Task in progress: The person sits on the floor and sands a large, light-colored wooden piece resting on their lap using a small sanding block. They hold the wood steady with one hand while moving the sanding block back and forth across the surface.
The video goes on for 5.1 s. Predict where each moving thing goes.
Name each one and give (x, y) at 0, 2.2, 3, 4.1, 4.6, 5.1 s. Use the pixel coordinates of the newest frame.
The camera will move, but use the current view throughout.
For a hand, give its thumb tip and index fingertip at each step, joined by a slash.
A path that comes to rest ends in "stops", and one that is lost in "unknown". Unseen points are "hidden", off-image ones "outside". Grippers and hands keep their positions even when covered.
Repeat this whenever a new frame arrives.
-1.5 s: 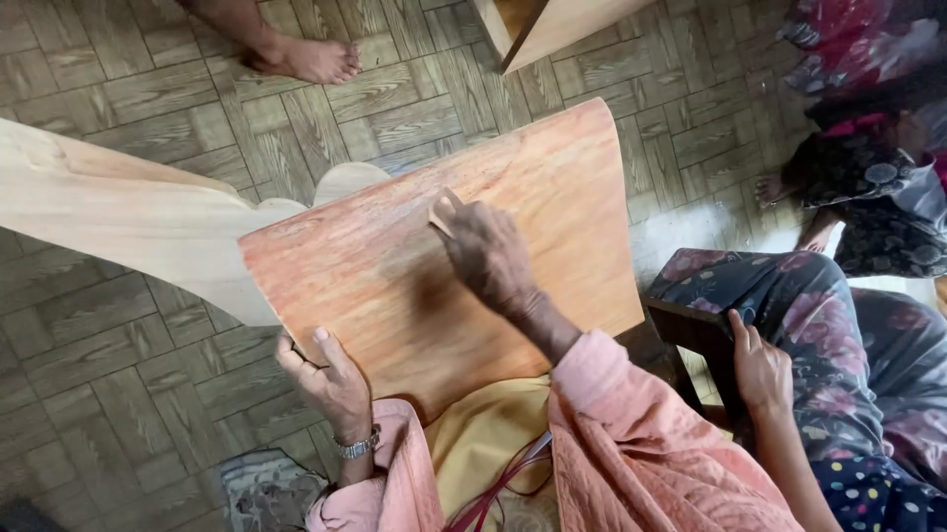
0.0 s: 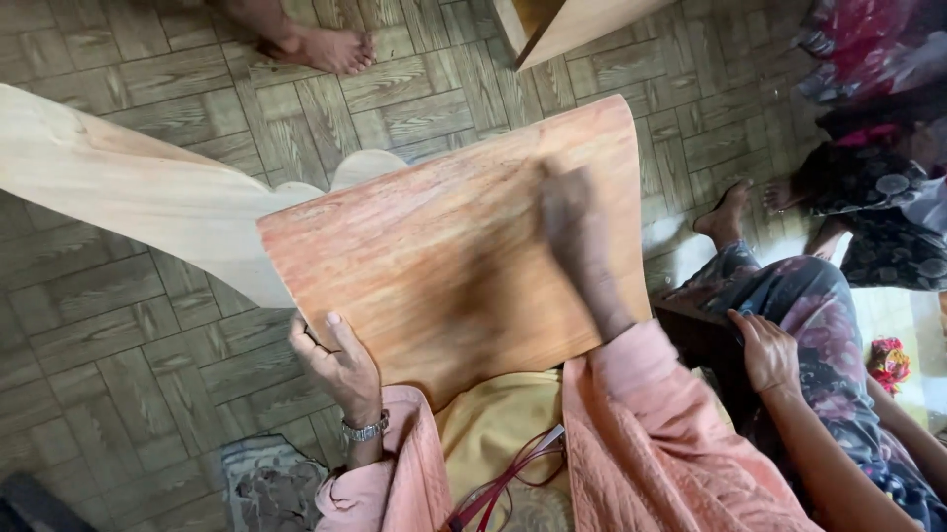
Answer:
small folded piece of sandpaper: (549, 173) (626, 96) (599, 125) (533, 195) (559, 203) (592, 192)
right hand: (538, 187)/(541, 174) (620, 97)/(624, 110) (583, 136)/(594, 118) (561, 191)/(552, 176) (576, 200)/(567, 182) (587, 198)/(576, 185)

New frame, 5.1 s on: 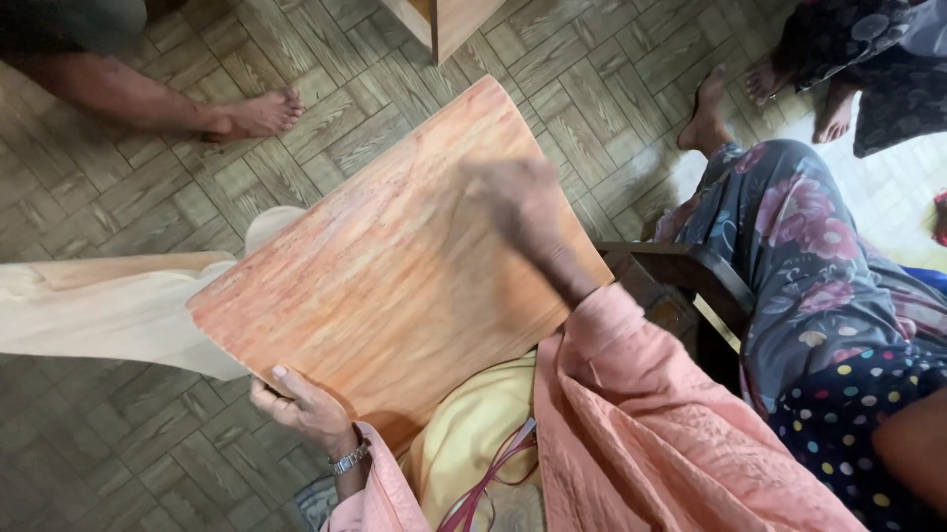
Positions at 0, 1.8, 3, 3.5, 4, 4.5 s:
large curved reddish wooden panel: (405, 266) (389, 265) stops
small folded piece of sandpaper: (475, 180) (479, 207) (504, 235) (448, 278) (416, 319) (514, 218)
right hand: (470, 188)/(459, 178) (478, 209)/(471, 209) (510, 237)/(506, 233) (466, 272)/(454, 270) (433, 314)/(424, 317) (522, 214)/(513, 209)

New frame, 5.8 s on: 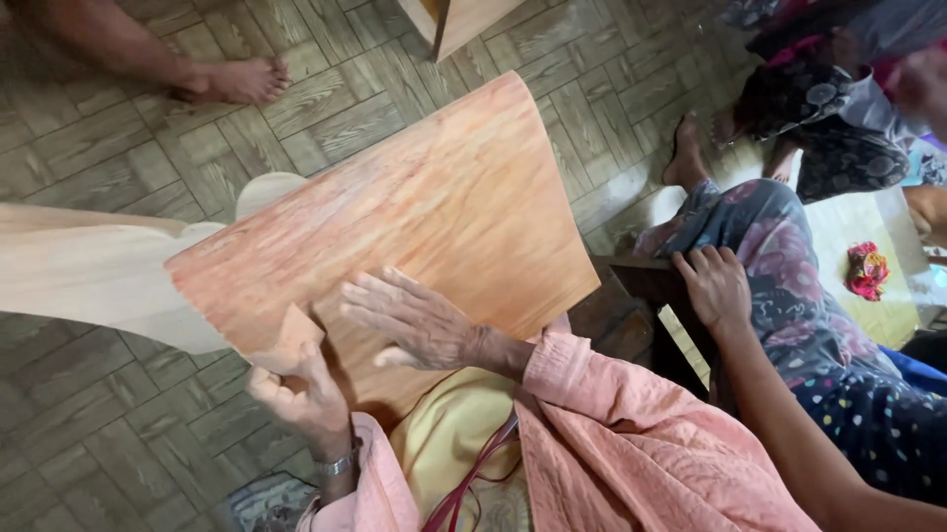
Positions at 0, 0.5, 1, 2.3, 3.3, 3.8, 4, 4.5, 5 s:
large curved reddish wooden panel: (394, 248) (395, 256) (391, 257) (398, 250) (406, 259) (406, 259) (407, 263) (424, 252) (429, 243)
small folded piece of sandpaper: (291, 340) (314, 351) (304, 348) (295, 342) (416, 330) (489, 220) (428, 271) (378, 302) (303, 356)
left hand: (311, 347)/(283, 359) (325, 345)/(313, 360) (318, 346)/(317, 371) (313, 350)/(271, 358) (420, 363)/(403, 344) (313, 400)/(270, 385) (309, 382)/(239, 376) (349, 375)/(289, 382) (361, 365)/(309, 366)
right hand: (378, 360)/(345, 303) (548, 103)/(561, 89) (370, 158)/(373, 132) (606, 203)/(634, 181) (417, 361)/(398, 321) (495, 238)/(474, 217) (440, 280)/(427, 261) (399, 286)/(387, 290) (333, 342)/(326, 339)

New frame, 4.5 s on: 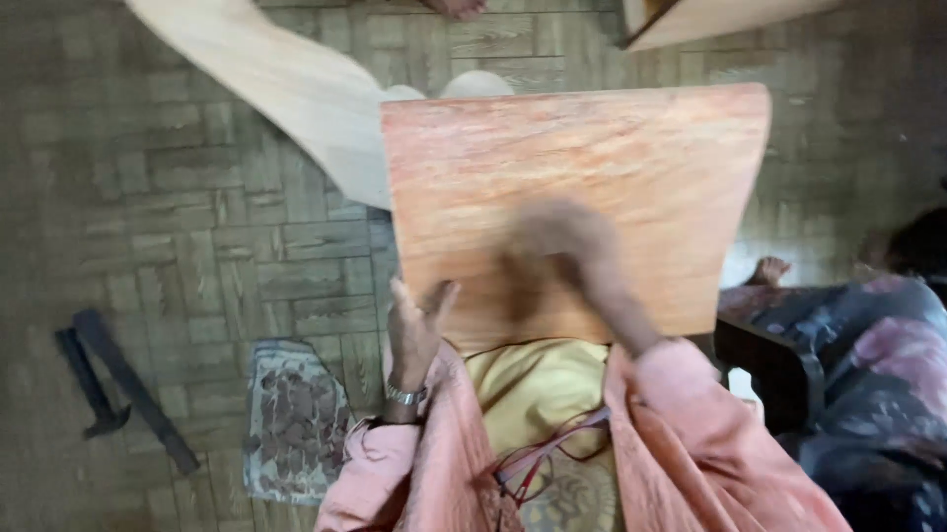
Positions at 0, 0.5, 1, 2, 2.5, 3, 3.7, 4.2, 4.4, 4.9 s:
large curved reddish wooden panel: (565, 216) (563, 212) (548, 212) (580, 217) (575, 201) (569, 206) (560, 208) (559, 208) (565, 200) (586, 202)
small folded piece of sandpaper: (524, 236) (422, 253) (629, 220) (615, 220) (613, 217) (594, 265) (587, 256) (364, 279) (495, 262) (331, 271)
left hand: (460, 288)/(407, 268) (463, 287)/(413, 265) (457, 288)/(418, 283) (461, 322)/(418, 304) (455, 330)/(410, 313) (461, 363)/(394, 334) (453, 336)/(390, 327) (444, 318)/(398, 322) (452, 314)/(403, 309) (454, 303)/(416, 308)
right hand: (551, 231)/(538, 230) (453, 254)/(446, 249) (604, 229)/(620, 234) (603, 229)/(620, 226) (605, 207)/(618, 208) (578, 251)/(599, 266) (567, 252)/(581, 256) (359, 276)/(362, 269) (496, 266)/(479, 256) (343, 266)/(325, 270)

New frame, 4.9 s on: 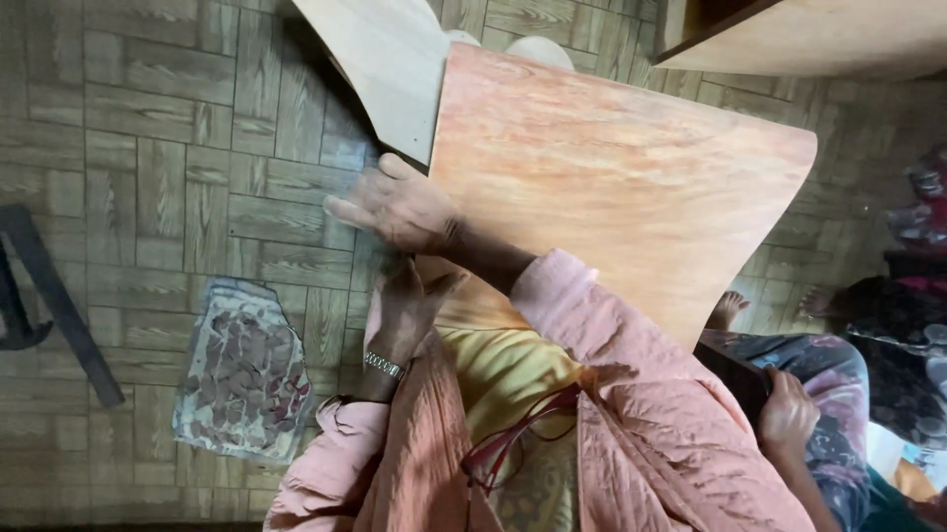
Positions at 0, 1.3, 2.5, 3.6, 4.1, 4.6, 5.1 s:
large curved reddish wooden panel: (604, 198) (593, 199) (584, 192) (596, 200) (586, 211) (599, 205) (599, 205)
small folded piece of sandpaper: (349, 208) (603, 194) (438, 147) (626, 152) (629, 179) (631, 205) (615, 196)
left hand: (460, 271)/(418, 269) (491, 244)/(420, 227) (475, 237)/(424, 222) (488, 244)/(432, 231) (477, 245)/(421, 223) (538, 263)/(530, 233) (611, 241)/(588, 213)
right hand: (364, 206)/(342, 207) (597, 193)/(585, 180) (454, 154)/(430, 133) (601, 146)/(619, 92) (398, 140)/(397, 74) (673, 188)/(683, 142) (593, 231)/(603, 221)

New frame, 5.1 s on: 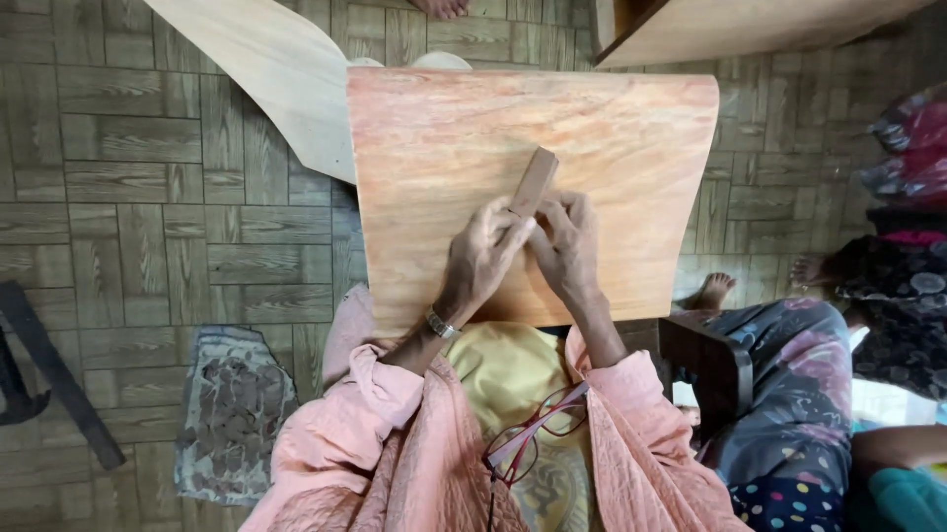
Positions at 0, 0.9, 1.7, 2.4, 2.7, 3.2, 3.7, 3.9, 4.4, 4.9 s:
large curved reddish wooden panel: (530, 198) (530, 198) (524, 178) (527, 178) (528, 178) (529, 180) (530, 186) (537, 187) (535, 189) (531, 181)
small folded piece of sandpaper: (534, 182) (488, 213) (600, 184) (501, 152) (480, 149) (508, 151) (357, 144) (547, 128) (361, 123) (546, 144)
left hand: (532, 223)/(513, 202) (512, 248)/(484, 211) (394, 214)/(355, 206) (397, 213)/(357, 201) (402, 212)/(360, 201) (400, 213)/(359, 201) (399, 220)/(355, 203) (401, 215)/(357, 203) (403, 212)/(355, 203) (416, 210)/(346, 199)
right hand: (523, 219)/(530, 208) (485, 229)/(490, 209) (597, 181)/(608, 178) (479, 165)/(501, 148) (464, 161)/(485, 133) (491, 162)/(519, 122) (365, 148)/(370, 135) (542, 132)/(537, 122) (371, 119)/(368, 111) (538, 142)/(547, 140)

